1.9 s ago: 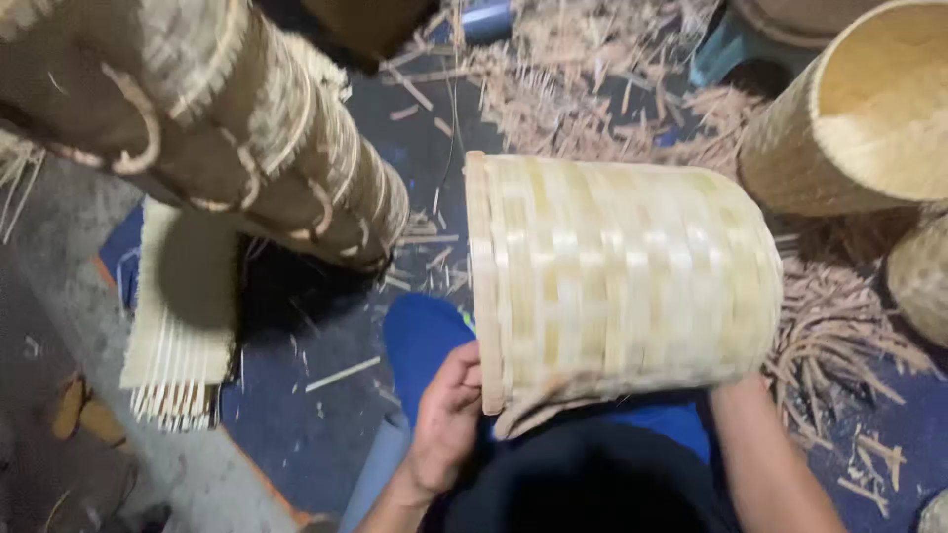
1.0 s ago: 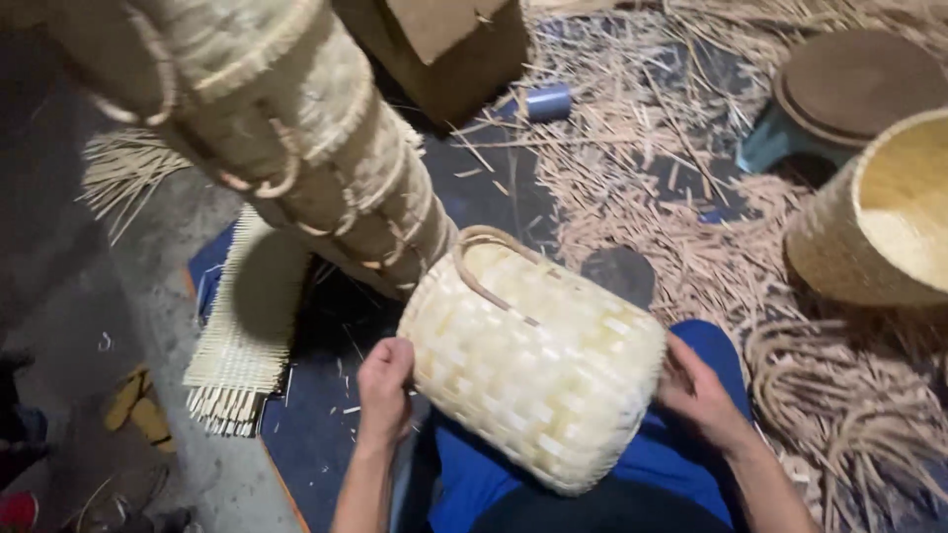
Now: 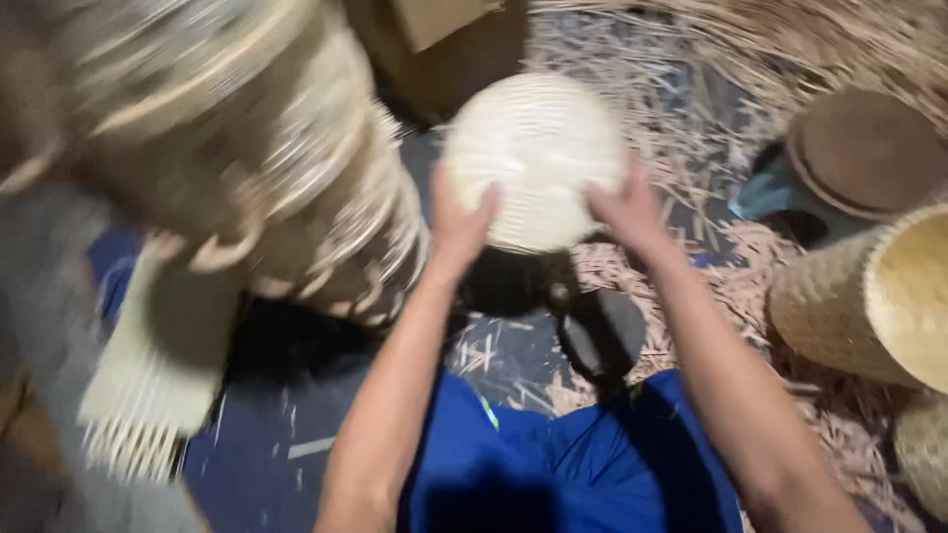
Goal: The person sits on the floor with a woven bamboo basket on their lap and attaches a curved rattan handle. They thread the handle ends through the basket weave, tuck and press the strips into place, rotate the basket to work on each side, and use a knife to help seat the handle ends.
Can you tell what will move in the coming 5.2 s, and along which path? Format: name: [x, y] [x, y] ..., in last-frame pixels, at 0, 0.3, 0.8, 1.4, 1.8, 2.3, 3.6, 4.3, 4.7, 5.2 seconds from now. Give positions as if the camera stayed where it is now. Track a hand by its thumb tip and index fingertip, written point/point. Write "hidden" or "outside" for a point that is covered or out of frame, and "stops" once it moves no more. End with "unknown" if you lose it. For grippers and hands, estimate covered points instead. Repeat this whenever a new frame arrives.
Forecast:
woven bamboo basket with handles: [533, 163] [495, 164] stops
woven bamboo basket: [871, 303] [871, 303] outside [744, 329] [650, 396] [678, 424] [672, 416] [687, 478] [694, 498] [632, 446]
left hand: [482, 192]/[444, 164] [475, 209]/[430, 157] [457, 356]/[439, 327] [516, 445]/[482, 370] [607, 472]/[523, 352] outside/[629, 456] outside/[705, 470] outside [728, 532]/[711, 450] [614, 390]/[611, 349]
right hand: [582, 197]/[608, 165] [495, 256]/[495, 246] [890, 344]/[915, 330] [933, 355]/[902, 352] [755, 383]/[716, 347] [786, 405]/[724, 376] [760, 364]/[694, 345] [814, 402]/[734, 363] [820, 414]/[738, 371] [787, 444]/[779, 428]

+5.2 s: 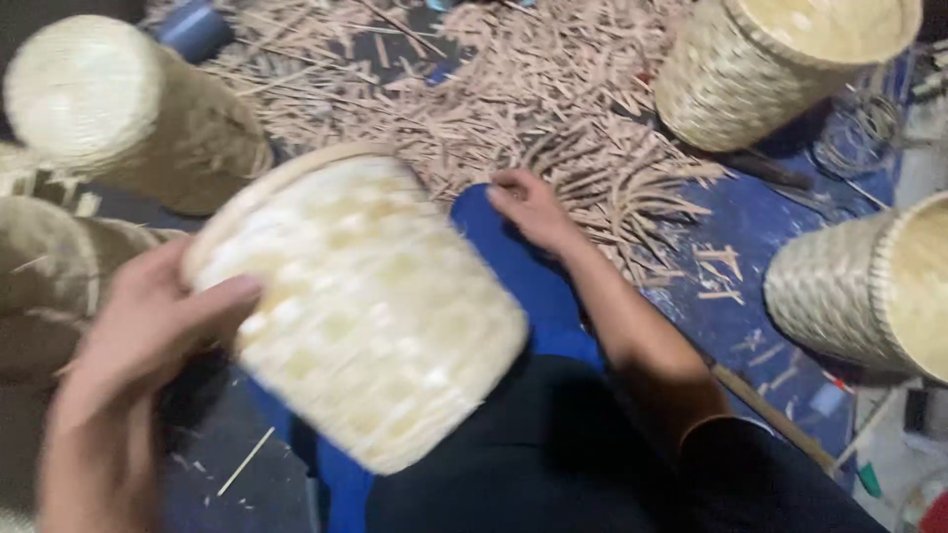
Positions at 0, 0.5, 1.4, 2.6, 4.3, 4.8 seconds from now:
woven bamboo basket: [363, 303] [330, 336] [331, 343] [281, 389] [275, 392] [278, 397]
curved rattan handle: hidden hidden [550, 185] outside hidden [210, 247]
left hand: [249, 292]/[244, 254] [222, 330]/[209, 308] [226, 339]/[209, 324] [195, 366]/[177, 343] [186, 371]/[169, 344] [192, 372]/[171, 350]
right hand: [504, 190]/[502, 181] [626, 207]/[631, 196] [542, 213]/[557, 204] [403, 39]/[395, 31] unknown

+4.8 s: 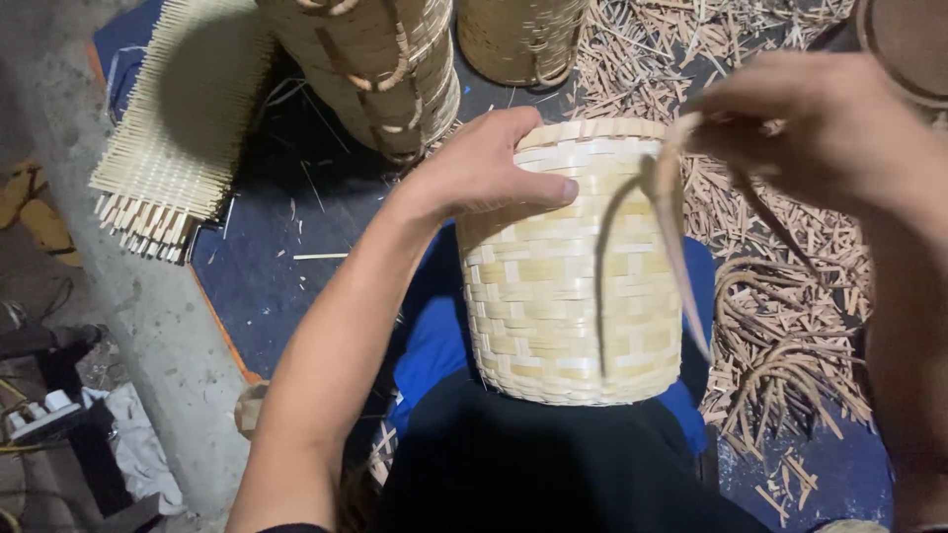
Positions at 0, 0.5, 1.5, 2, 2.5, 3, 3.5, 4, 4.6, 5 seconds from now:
woven bamboo basket: [572, 264] [582, 264] [604, 270] [650, 278] [646, 272] [651, 273] [648, 263] [648, 267] [633, 275] [637, 280]
curved rattan handle: [681, 130] [624, 118] [677, 126] [769, 102] [777, 103] [794, 88] [732, 104] [732, 114] [680, 168] [668, 178]
left hand: [565, 191]/[541, 160] [563, 194]/[546, 159] [611, 229]/[597, 136] [641, 290]/[634, 242] [643, 278]/[615, 228] [652, 282]/[621, 232] [651, 284]/[619, 233] [630, 335]/[611, 281] [647, 335]/[604, 278] [645, 331]/[595, 265]
right hand: [697, 131]/[696, 103] [633, 128]/[602, 104] [686, 137]/[666, 117] [792, 105]/[762, 100] [793, 107]/[769, 97] [808, 88]/[795, 84] [739, 125]/[725, 101] [740, 119]/[725, 105] [674, 179]/[656, 170] [647, 196]/[634, 180]

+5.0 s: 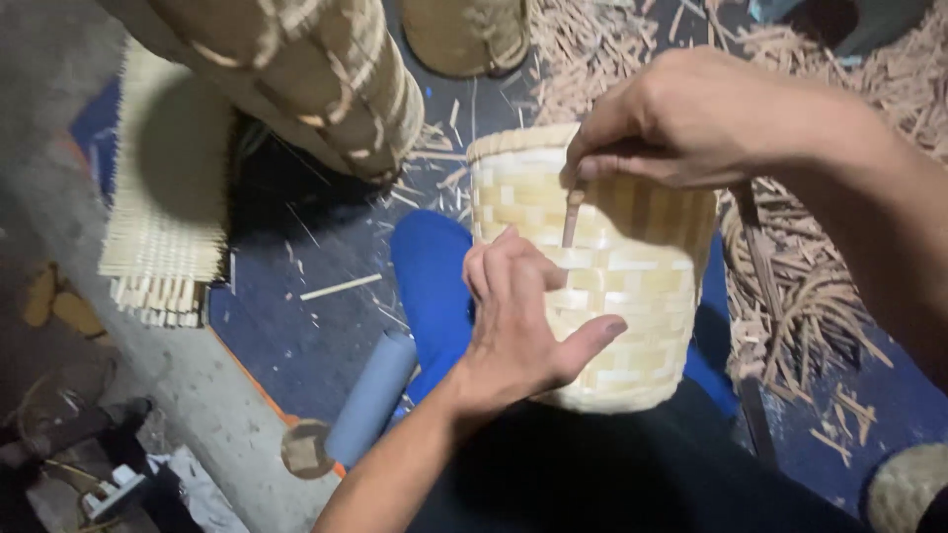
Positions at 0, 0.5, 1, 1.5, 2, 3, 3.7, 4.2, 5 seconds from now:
woven bamboo basket: [592, 269] [593, 270] [606, 252] [611, 257] [606, 255] [592, 272] [606, 263] [621, 261] [651, 264]
curved rattan handle: [600, 160] [641, 120] [605, 119] [606, 123] [606, 108] [548, 111] [569, 112] [602, 129] [641, 151]
left hand: [611, 320]/[547, 264] [574, 188]/[572, 109] [575, 123]/[582, 97] [573, 119]/[581, 100] [572, 102]/[595, 99] [502, 109]/[553, 119] [520, 110]/[577, 122] [564, 114]/[596, 110] [629, 124]/[637, 115]
right hand: [581, 184]/[569, 168] [697, 202]/[647, 99] [621, 233]/[615, 115] [615, 228]/[616, 122] [617, 147]/[645, 142] [561, 132]/[594, 128] [583, 134]/[606, 121] [614, 156]/[640, 156] [633, 175]/[672, 195]

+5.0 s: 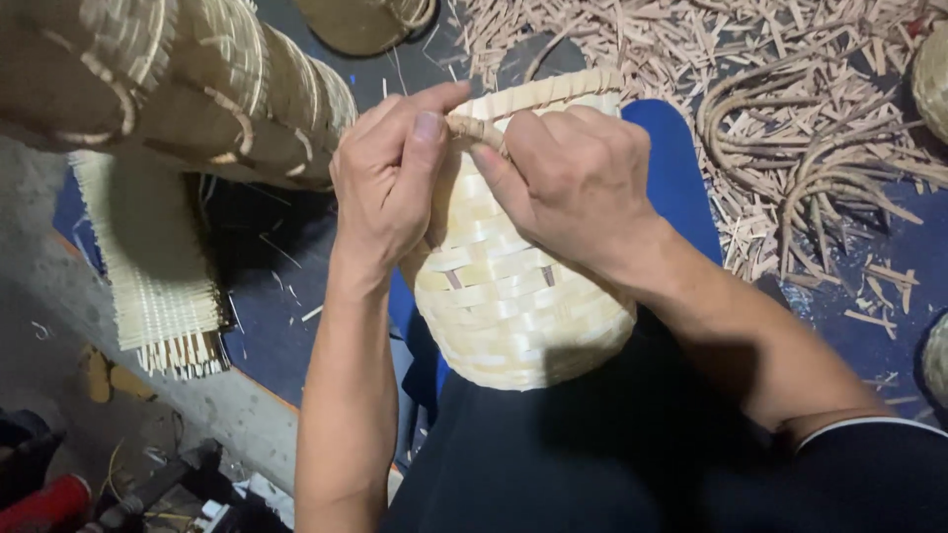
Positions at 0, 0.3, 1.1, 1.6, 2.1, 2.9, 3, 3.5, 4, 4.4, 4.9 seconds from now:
woven bamboo basket: [521, 244] [517, 243] [578, 217] [580, 214] [574, 212] [570, 194] [569, 194] [566, 196] [576, 189] [574, 176] [569, 182]
curved rattan handle: [471, 129] [472, 129] [434, 267] [466, 277] [460, 270] [428, 229] [426, 232] [424, 239] [430, 236] [427, 245] [422, 238]
left hand: [432, 112]/[456, 91] [435, 121]/[456, 93] [455, 294]/[436, 231] [498, 275]/[478, 261] [494, 269]/[486, 252] [504, 287]/[485, 277] [497, 289]/[486, 286] [493, 293]/[476, 278] [506, 290]/[451, 241] [488, 301]/[433, 247] [492, 294]/[464, 254]
right hand: [478, 154]/[524, 163] [483, 160]/[526, 163] [607, 124]/[568, 83] [600, 155]/[570, 88] [582, 142]/[554, 98] [569, 91]/[550, 90] [569, 91]/[550, 88] [560, 93]/[546, 89] [583, 85]/[563, 80] [589, 75]/[567, 68] [572, 79]/[555, 75]

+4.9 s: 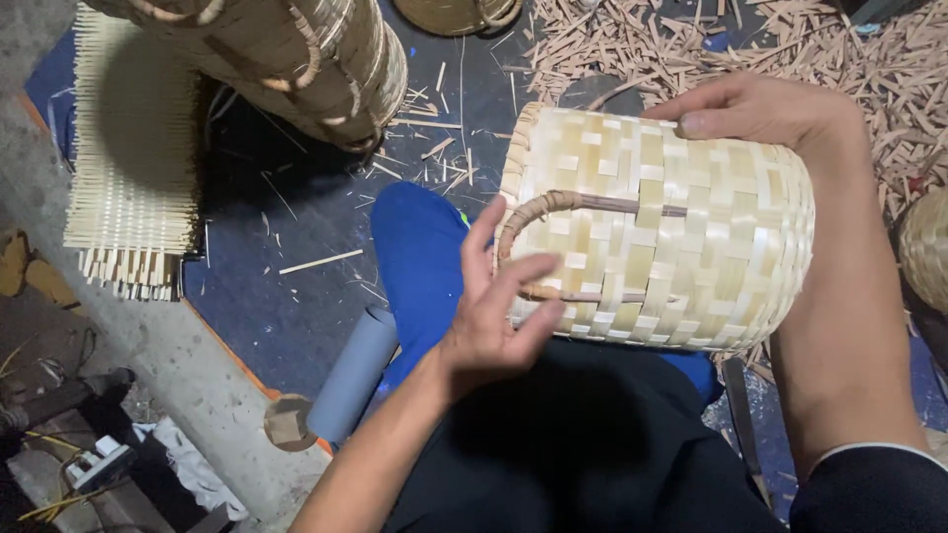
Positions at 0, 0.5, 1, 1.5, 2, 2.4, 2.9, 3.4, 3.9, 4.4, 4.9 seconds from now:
woven bamboo basket: [656, 227] [650, 233] [534, 287] [543, 294] [545, 295] [534, 291] [529, 290] [526, 274] [527, 274] [519, 283] [517, 278]
curved rattan handle: [508, 234] [503, 229] [517, 135] [533, 162] [537, 151] [521, 137] [465, 165] [463, 145] [486, 136] [509, 130] [501, 118]
left hand: [561, 310]/[547, 263] [556, 305]/[545, 286] [478, 235]/[481, 128] [508, 264]/[489, 129] [509, 246]/[497, 134] [466, 261]/[450, 148] [417, 180]/[437, 140] [411, 160]/[428, 128] [440, 145]/[459, 115] [482, 138]/[489, 113] [472, 139]/[485, 108]
right hand: [681, 132]/[655, 122] [677, 138]/[650, 127] [629, 160]/[612, 120] [527, 180]/[505, 134] [530, 168]/[515, 138] [584, 92]/[541, 67] [537, 115]/[519, 111] [541, 114]/[516, 88] [558, 231]/[531, 105] [557, 183]/[528, 85] [539, 127]/[519, 95]

